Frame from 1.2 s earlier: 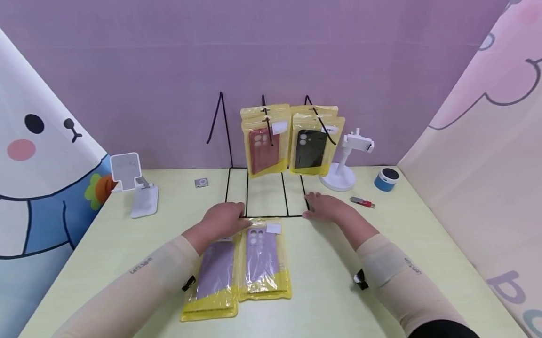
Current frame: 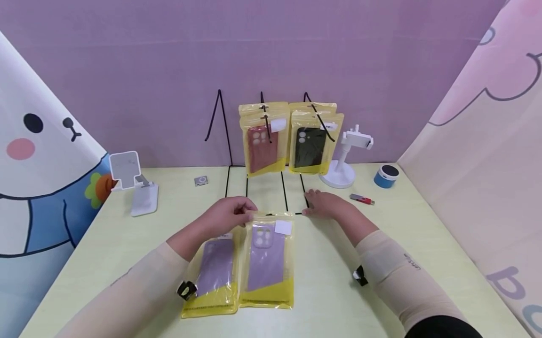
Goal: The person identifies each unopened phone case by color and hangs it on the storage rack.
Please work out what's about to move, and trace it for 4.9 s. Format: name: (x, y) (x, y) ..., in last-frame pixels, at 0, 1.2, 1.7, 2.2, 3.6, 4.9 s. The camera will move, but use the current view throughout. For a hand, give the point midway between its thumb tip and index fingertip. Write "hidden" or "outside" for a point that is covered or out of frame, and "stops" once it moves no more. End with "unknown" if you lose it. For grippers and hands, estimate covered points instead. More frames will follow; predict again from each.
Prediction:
purple phone case in yellow pouch: (268, 260) (214, 184) (213, 171) (214, 159) (222, 134) (220, 131)
left hand: (253, 217) (183, 156) (185, 143) (186, 133) (195, 109) (203, 191)

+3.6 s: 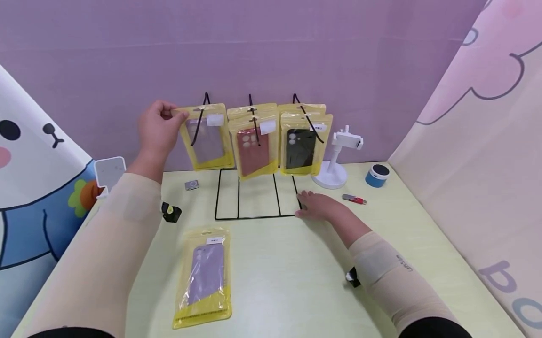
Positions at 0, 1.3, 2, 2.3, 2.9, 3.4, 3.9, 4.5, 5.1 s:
purple phone case in yellow pouch: (204, 276) (204, 276) (204, 276) (202, 277) (199, 246) (199, 191) (199, 174) (202, 165) (202, 156)
left hand: (182, 112) (192, 196) (192, 237) (190, 236) (187, 205) (176, 164) (178, 141) (178, 136) (179, 123)

